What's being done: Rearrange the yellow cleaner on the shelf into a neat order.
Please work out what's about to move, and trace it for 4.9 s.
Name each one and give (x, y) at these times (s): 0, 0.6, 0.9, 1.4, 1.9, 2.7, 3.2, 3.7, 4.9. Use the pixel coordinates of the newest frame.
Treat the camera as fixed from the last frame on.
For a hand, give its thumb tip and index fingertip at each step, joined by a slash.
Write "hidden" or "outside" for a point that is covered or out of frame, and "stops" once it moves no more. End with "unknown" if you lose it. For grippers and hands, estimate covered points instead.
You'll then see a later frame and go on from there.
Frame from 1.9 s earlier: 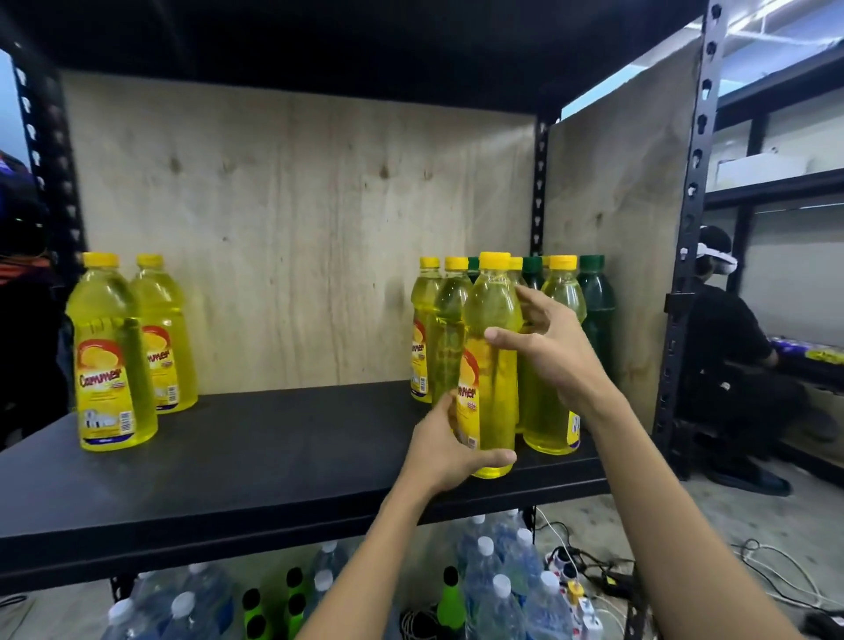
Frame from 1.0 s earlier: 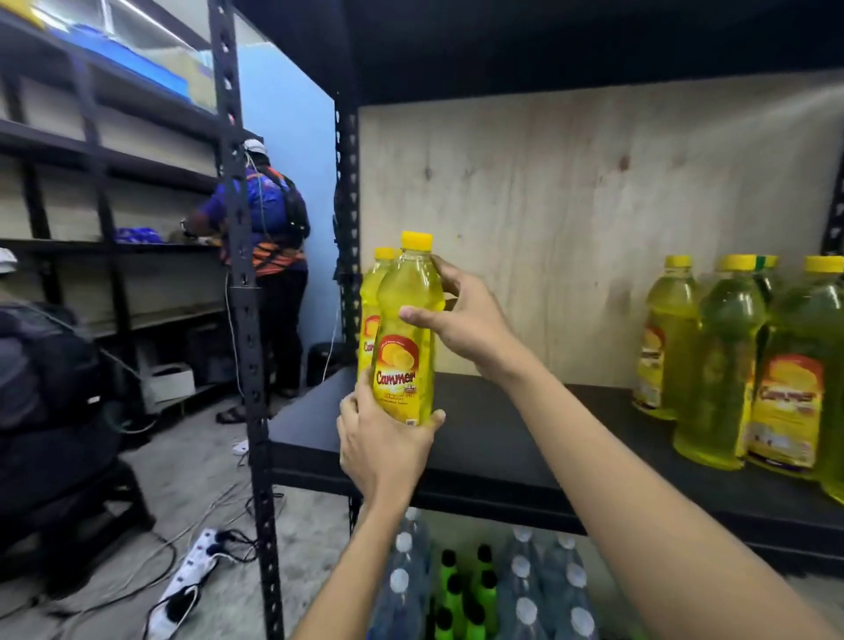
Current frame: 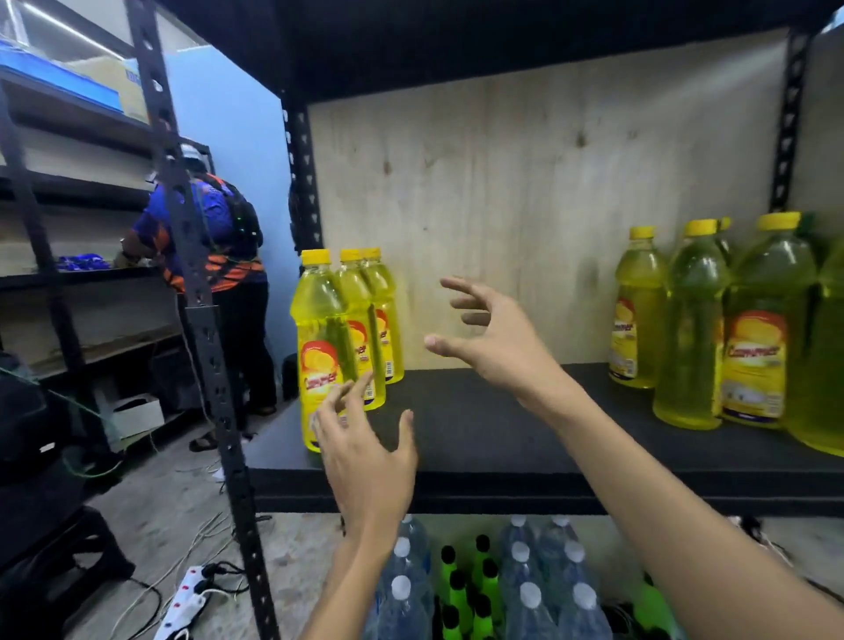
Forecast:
yellow cleaner bottle: (692, 330) (707, 322) (704, 327) (607, 301) (479, 307) (465, 315) (490, 320) stops
yellow cleaner bottle: (824, 350) (824, 350) (824, 350) (824, 350) (824, 350) (824, 350) (824, 350) (824, 350) (570, 303)
left hand: (410, 413)/(371, 373) (760, 393)/(656, 354) (742, 384)/(668, 355) (613, 363)/(567, 319) (487, 358)/(463, 328) (474, 354)/(442, 327) (529, 346)/(524, 312) outside/(789, 359) (599, 374)/(531, 322)
right hand: (423, 343)/(442, 279) (722, 300)/(750, 258) (708, 290)/(747, 236) (583, 270)/(625, 226) (456, 296)/(493, 263) (437, 286)/(471, 259) (553, 313)/(562, 275) outside (553, 256)/(587, 217)

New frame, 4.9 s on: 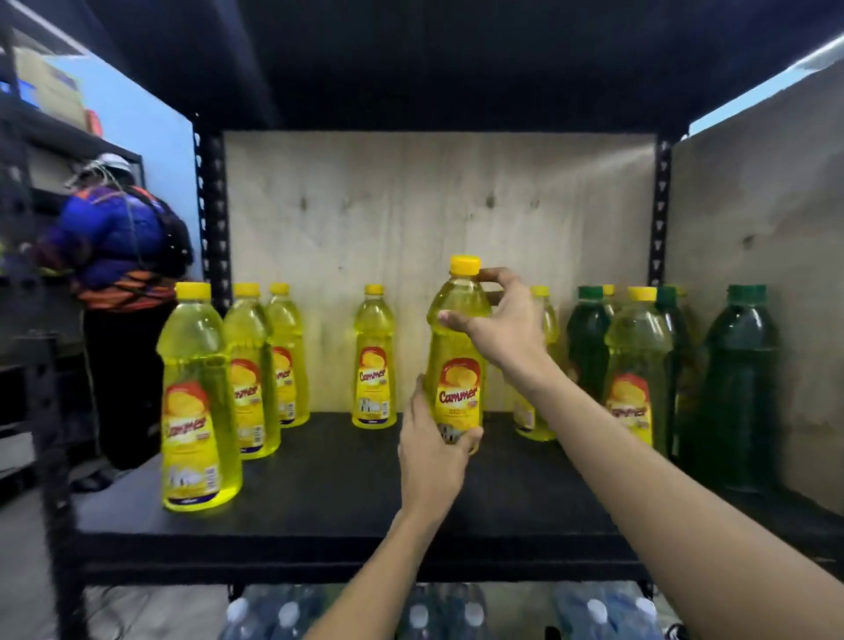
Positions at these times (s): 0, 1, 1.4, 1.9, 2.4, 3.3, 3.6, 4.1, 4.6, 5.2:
yellow cleaner bottle: (459, 356) (358, 371) (367, 377) stops
yellow cleaner bottle: (637, 376) (637, 376) (637, 376) (631, 387) (622, 383) (330, 393) (325, 398) stops
yellow cleaner bottle: (541, 369) (541, 369) (541, 369) (541, 369) (541, 369) (541, 369) (541, 369) (541, 369) (539, 367) (520, 359)
left hand: (483, 430)/(422, 372) (378, 429)/(328, 384) (446, 428)/(443, 384) (667, 466)/(585, 416) (656, 461)/(592, 418) (365, 469)/(292, 429) (348, 468)/(275, 427) (489, 456)/(483, 412) (543, 440)/(497, 388) (543, 417)/(507, 387)
right hand: (437, 311)/(473, 275) (330, 330)/(369, 301) (468, 360)/(482, 320) (604, 345)/(656, 289) (601, 360)/(645, 305) (294, 366)/(342, 301) (292, 355)/(339, 304) (476, 376)/(504, 332) (535, 345)/(552, 304) (512, 341)/(533, 313)

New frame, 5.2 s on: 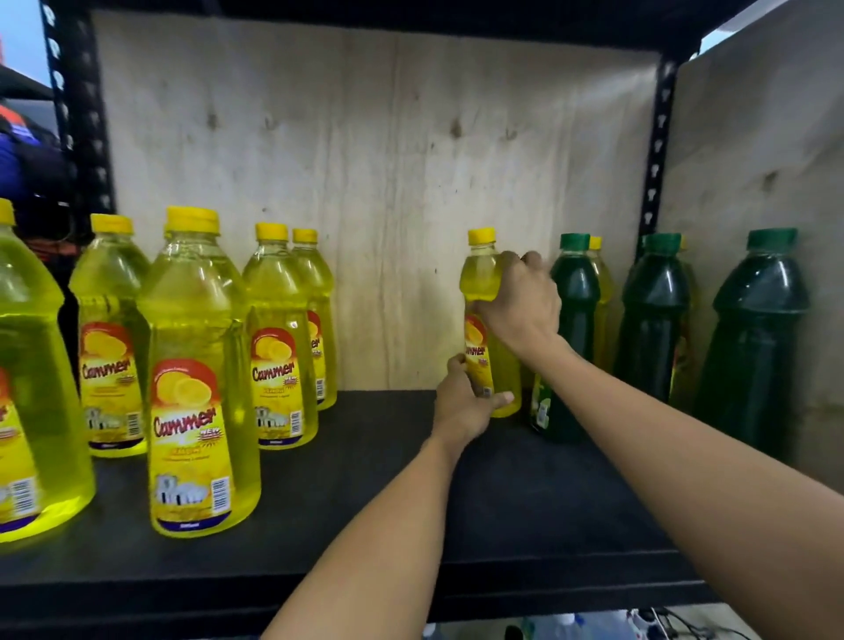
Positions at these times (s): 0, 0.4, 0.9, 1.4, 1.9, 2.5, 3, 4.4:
yellow cleaner bottle: (487, 326) (417, 313) (407, 316) (424, 326) stops
green cleaner bottle: (567, 337) (567, 337) (567, 337) (567, 337) (556, 338) (515, 323) stops
yellow cleaner bottle: (600, 310) (600, 310) (600, 310) (600, 310) (600, 310) (600, 310) (600, 310) (587, 323)
left hand: (512, 396)/(470, 360) (438, 383)/(385, 348) (437, 381)/(378, 359) (525, 365)/(497, 333) (570, 431)/(538, 379) (526, 403)/(486, 364) (521, 396)/(487, 366) (583, 391)/(540, 336)
right hand: (476, 303)/(504, 269) (412, 300)/(430, 269) (412, 299)/(424, 267) (527, 270)/(543, 216) (526, 296)/(569, 260) (509, 302)/(521, 254) (522, 295)/(522, 262) (562, 277)/(583, 255)

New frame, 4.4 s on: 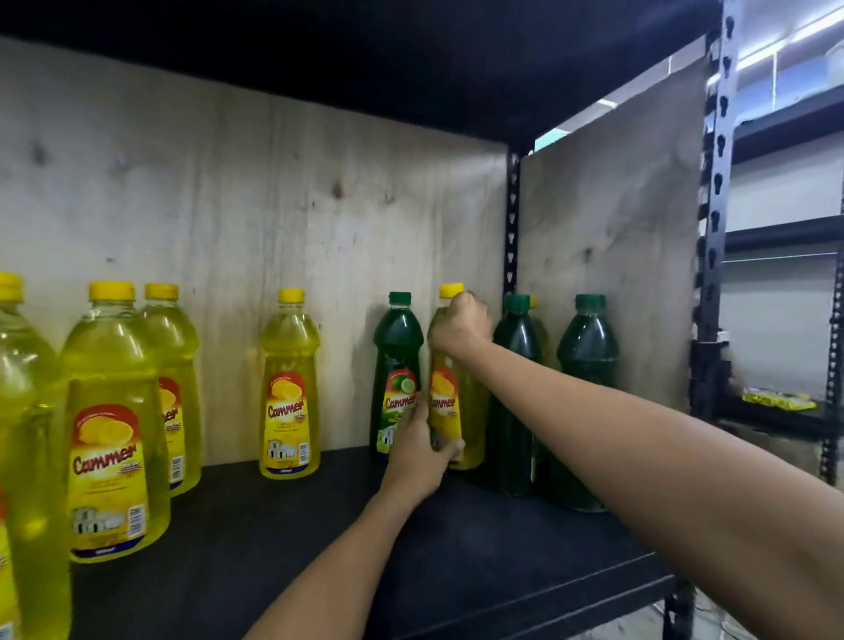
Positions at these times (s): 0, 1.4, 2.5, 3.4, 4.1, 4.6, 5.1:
yellow cleaner bottle: (456, 379) (269, 411) stops
green cleaner bottle: (514, 396) (514, 396) (516, 388) (431, 401) (443, 397) stops
green cleaner bottle: (585, 396) (585, 396) (585, 396) (585, 396) (585, 396) (593, 403) (560, 409)
left hand: (463, 439)/(423, 388) (290, 495)/(253, 459) (540, 456)/(490, 422) (429, 481)/(405, 417) (549, 442)/(540, 411) (614, 475)/(541, 437) (576, 510)/(512, 438)
right hand: (438, 332)/(456, 312) (252, 374)/(280, 317) (488, 353)/(516, 326) (383, 343)/(438, 315) (567, 335)/(595, 286) (566, 354)/(592, 322) (559, 359)/(561, 315)

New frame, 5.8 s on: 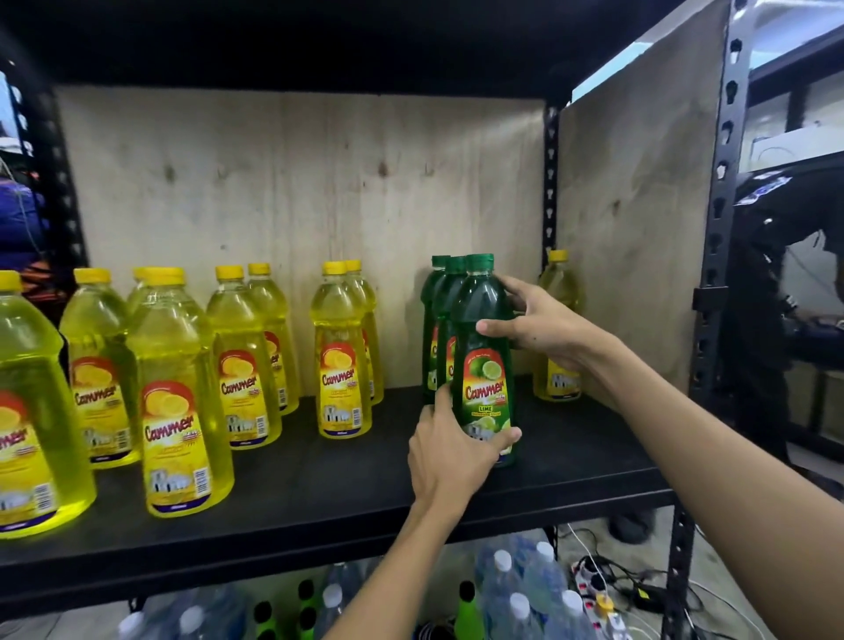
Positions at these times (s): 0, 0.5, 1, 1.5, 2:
yellow cleaner bottle: (558, 330) (558, 330) (560, 324) (566, 327) (618, 318)
left hand: (521, 426)/(452, 382) (599, 404)/(583, 371) (579, 382)/(527, 354) (561, 385)/(536, 360) (600, 413)/(537, 353)
right hand: (478, 328)/(479, 279) (566, 319)/(569, 287) (545, 291)/(573, 262) (540, 313)/(578, 275) (542, 293)/(618, 208)

